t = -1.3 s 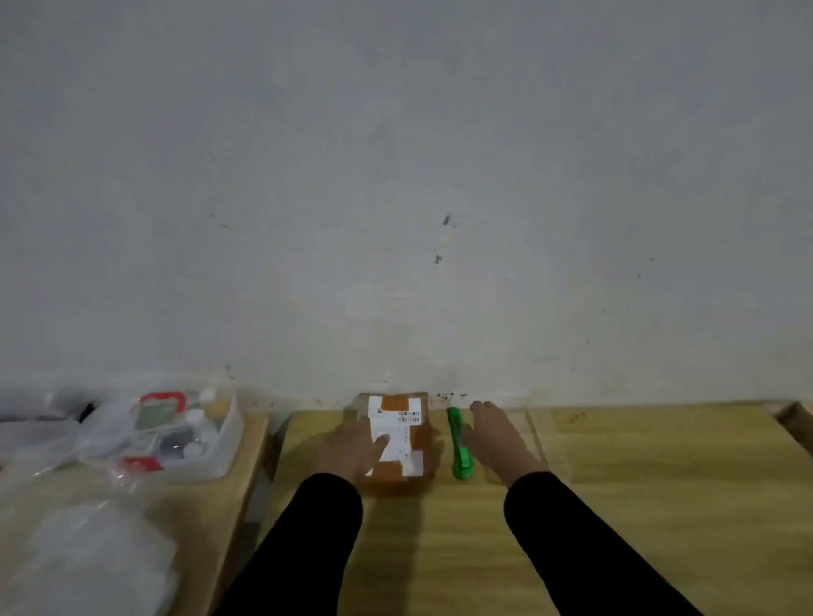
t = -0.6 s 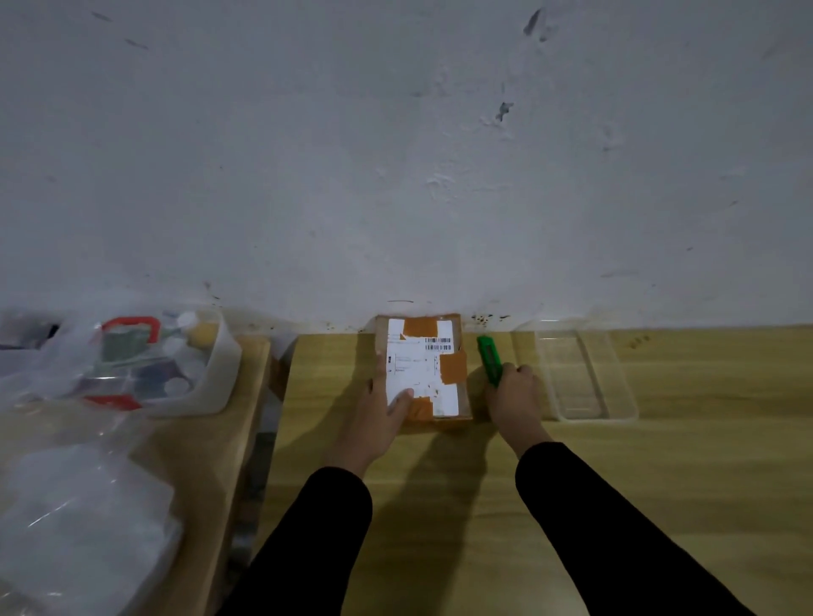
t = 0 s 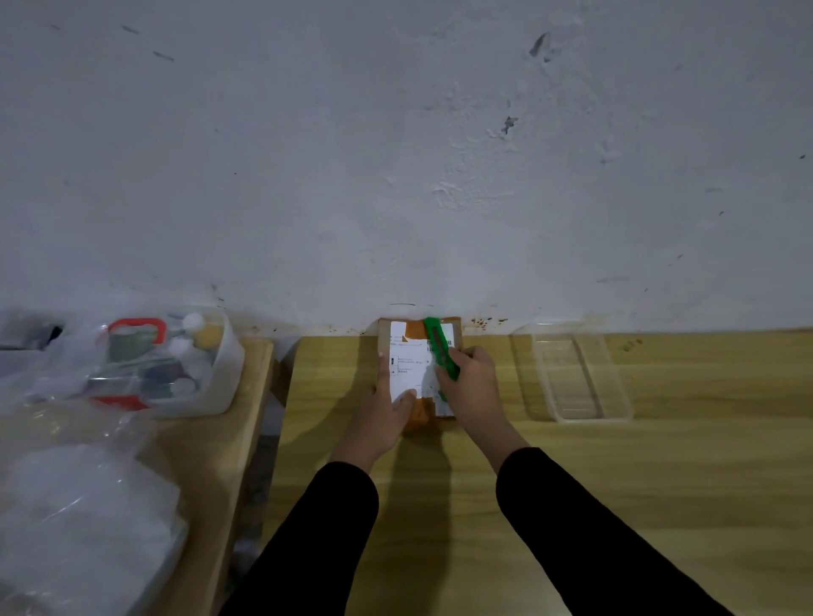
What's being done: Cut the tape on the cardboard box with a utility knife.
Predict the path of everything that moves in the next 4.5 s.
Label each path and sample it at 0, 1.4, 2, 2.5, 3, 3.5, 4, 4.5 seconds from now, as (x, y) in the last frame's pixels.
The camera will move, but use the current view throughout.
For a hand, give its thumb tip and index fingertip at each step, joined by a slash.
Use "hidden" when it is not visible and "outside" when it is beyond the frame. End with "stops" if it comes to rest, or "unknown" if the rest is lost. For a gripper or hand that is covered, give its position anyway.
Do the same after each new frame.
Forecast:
cardboard box with white label: (419, 371) (511, 589) (470, 557) (462, 549) (471, 540) stops
green utility knife: (441, 348) (544, 567) (560, 528) (547, 544) (569, 523) (569, 518) (563, 513) (570, 532)
left hand: (413, 387)/(384, 347) outside/(452, 585) (396, 519)/(385, 483) (426, 535)/(388, 490) (429, 540)/(394, 497) stops
right hand: (442, 361)/(452, 342) (530, 594)/(567, 531) (571, 543)/(556, 527) (549, 547)/(563, 552) (572, 532)/(564, 502) (575, 524)/(566, 491) (571, 519)/(562, 489) (586, 538)/(565, 523)

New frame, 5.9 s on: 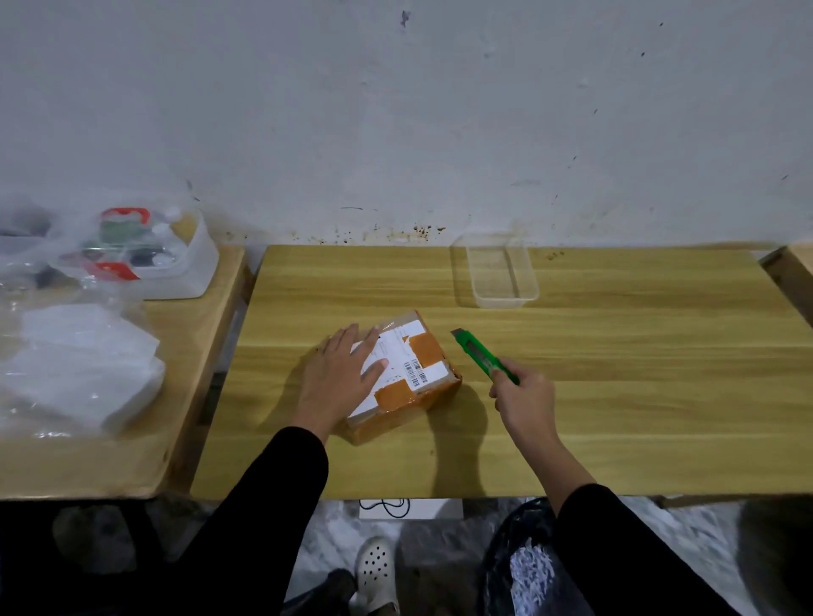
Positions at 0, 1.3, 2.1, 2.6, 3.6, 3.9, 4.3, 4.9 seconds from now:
cardboard box with white label: (394, 376) (419, 371) (422, 374) (423, 371) (404, 345) stops
green utility knife: (484, 357) (489, 382) (529, 392) (502, 339) (482, 342) (476, 340) (474, 342) (486, 380)
left hand: (381, 356)/(372, 320) (412, 376)/(374, 348) (415, 373)/(379, 339) (434, 343)/(423, 307) (386, 349)/(349, 326) stops
right hand: (497, 369)/(494, 353) (508, 396)/(500, 402) (547, 407)/(545, 384) (516, 352)/(513, 335) (496, 351)/(491, 337) (488, 350)/(484, 345) (488, 352)/(487, 350) (501, 393)/(496, 380)

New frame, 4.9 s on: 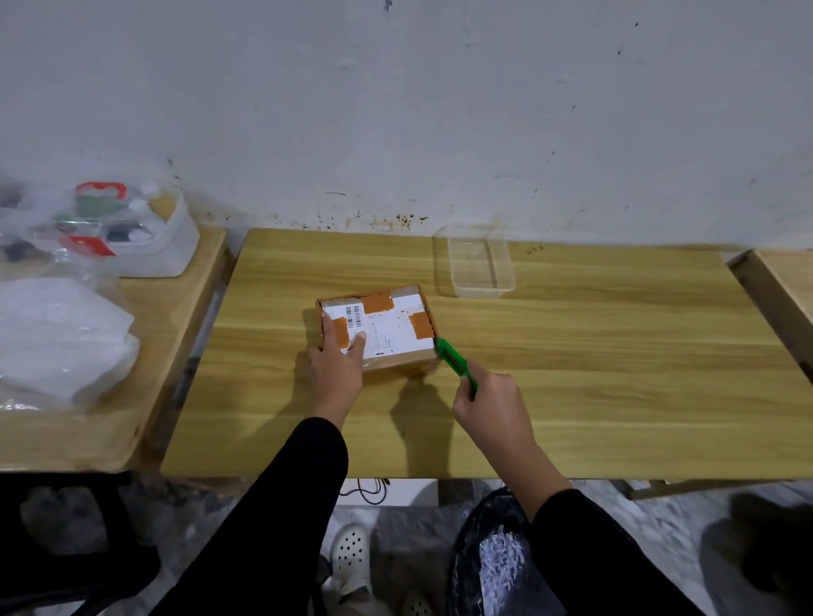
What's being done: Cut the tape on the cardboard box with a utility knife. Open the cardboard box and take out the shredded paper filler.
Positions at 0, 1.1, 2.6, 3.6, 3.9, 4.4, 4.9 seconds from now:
cardboard box with white label: (379, 328) (352, 321) (339, 304) (337, 305) (344, 336) (377, 356) (376, 354)
green utility knife: (456, 363) (447, 330) (411, 254) (415, 261) stops
left hand: (359, 329)/(322, 310) (298, 313)/(283, 302) (298, 269)/(291, 254) (317, 335)/(285, 309) (284, 338)/(265, 329) (319, 357)/(315, 343) (319, 359)/(316, 344)
right hand: (469, 376)/(466, 363) (452, 349)/(453, 328) (412, 266)/(424, 254) (363, 264)/(358, 253) (398, 325)/(404, 318) (411, 380)/(414, 369) (379, 384)/(377, 372)

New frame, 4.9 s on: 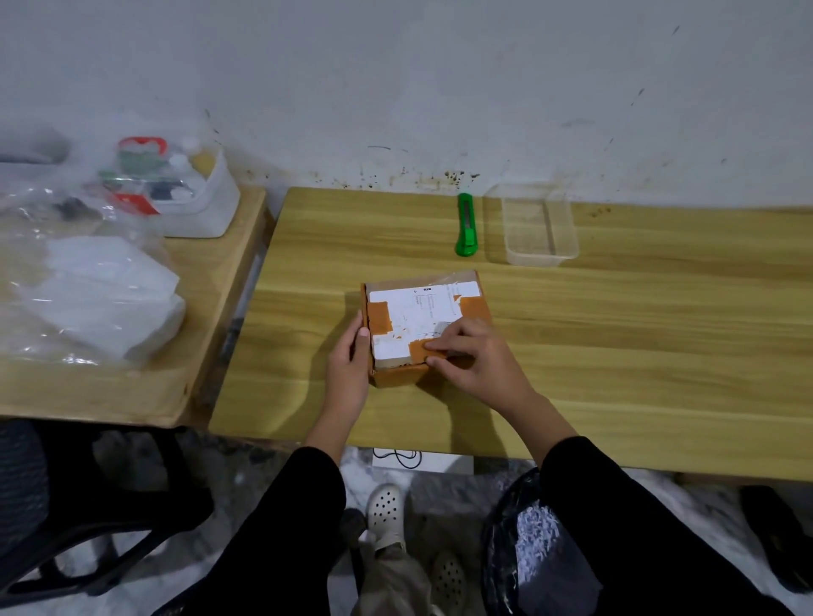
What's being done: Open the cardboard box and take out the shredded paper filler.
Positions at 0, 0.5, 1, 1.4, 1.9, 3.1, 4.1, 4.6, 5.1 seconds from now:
cardboard box with white label: (424, 325) (422, 325) (410, 325) (413, 295) (419, 290) stops
bunch of shredded white paper: hidden hidden (414, 318) (414, 318) (414, 318) (426, 316) (428, 331) (427, 330) (423, 340)
left hand: (364, 329)/(360, 312) (362, 330)/(356, 314) (363, 330)/(360, 314) (363, 330)/(359, 311) (366, 328)/(361, 309) (422, 358)/(413, 282) (420, 360)/(421, 307) (423, 357)/(418, 307) (410, 362)/(412, 314)
right hand: (428, 358)/(425, 345) (428, 351)/(426, 355) (427, 276)/(428, 275) (415, 203)/(419, 201) (462, 251)/(481, 200) (426, 359)/(435, 283) (440, 340)/(435, 306) stops

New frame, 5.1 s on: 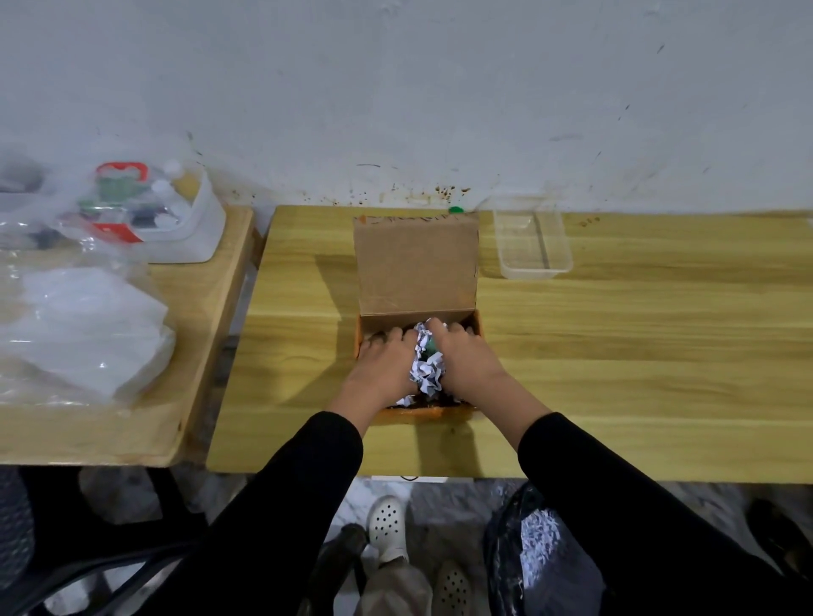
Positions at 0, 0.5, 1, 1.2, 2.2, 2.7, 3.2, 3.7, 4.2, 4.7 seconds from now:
bunch of shredded white paper: (426, 363) (427, 359) (434, 339) (435, 344) (428, 346) (441, 349) (438, 350) (486, 300) (633, 341) (618, 343)
left hand: (412, 383)/(411, 334) (416, 377)/(411, 329) (418, 357)/(418, 303) (423, 361)/(423, 308) (405, 369)/(418, 308) (420, 363)/(429, 308) (424, 371)/(423, 307) (484, 324)/(481, 254) (632, 358)/(636, 301) (617, 358)/(625, 303)
right hand: (447, 360)/(432, 325) (450, 364)/(429, 311) (455, 355)/(437, 301) (451, 359)/(442, 309) (450, 360)/(440, 307) (459, 362)/(446, 315) (445, 358)/(438, 308) (499, 321)/(497, 255) (634, 359)/(651, 305) (632, 365)/(651, 311)

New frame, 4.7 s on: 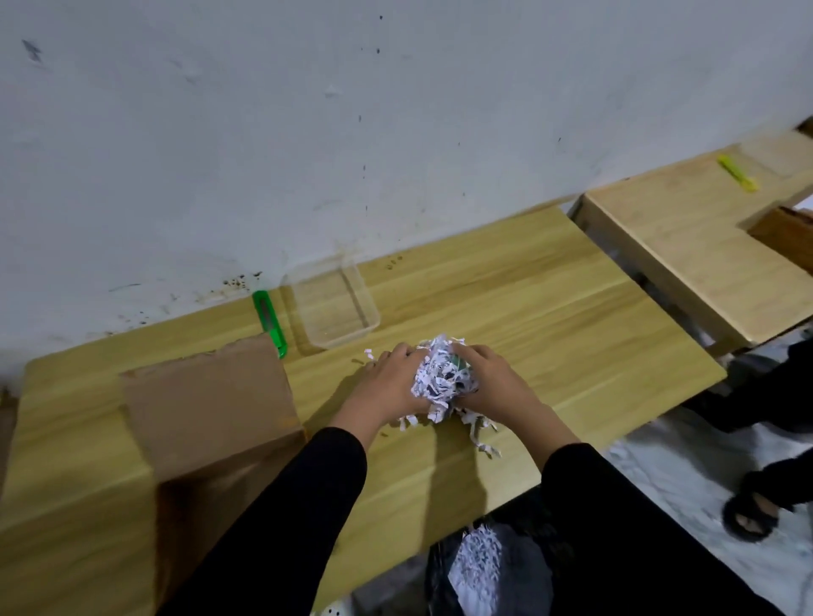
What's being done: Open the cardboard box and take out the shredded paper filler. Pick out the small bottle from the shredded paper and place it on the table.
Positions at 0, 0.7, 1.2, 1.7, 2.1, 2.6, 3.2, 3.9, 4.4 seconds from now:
cardboard box with white label: (226, 465) (226, 465) (244, 455) (250, 455) (252, 455) (249, 456) (250, 452) (250, 452) (242, 447)
small white paper scraps: (300, 501) (300, 501) (300, 501) (280, 493) (281, 507) (281, 518) (258, 510) (233, 525) (238, 517)
left hand: (435, 401)/(429, 343) (265, 448)/(259, 440) (191, 532)/(149, 505) (175, 534)/(164, 507) (175, 536)/(166, 508) (172, 539)/(165, 510) (177, 539)/(170, 514) (174, 542)/(170, 509) (163, 544)/(164, 515)
right hand: (453, 400)/(453, 340) (317, 464)/(304, 449) (283, 512)/(280, 488) (257, 518)/(244, 509) (302, 525)/(297, 554) (278, 523)/(265, 524) (260, 563)/(237, 494) (214, 564)/(210, 558) (221, 536)/(215, 536)

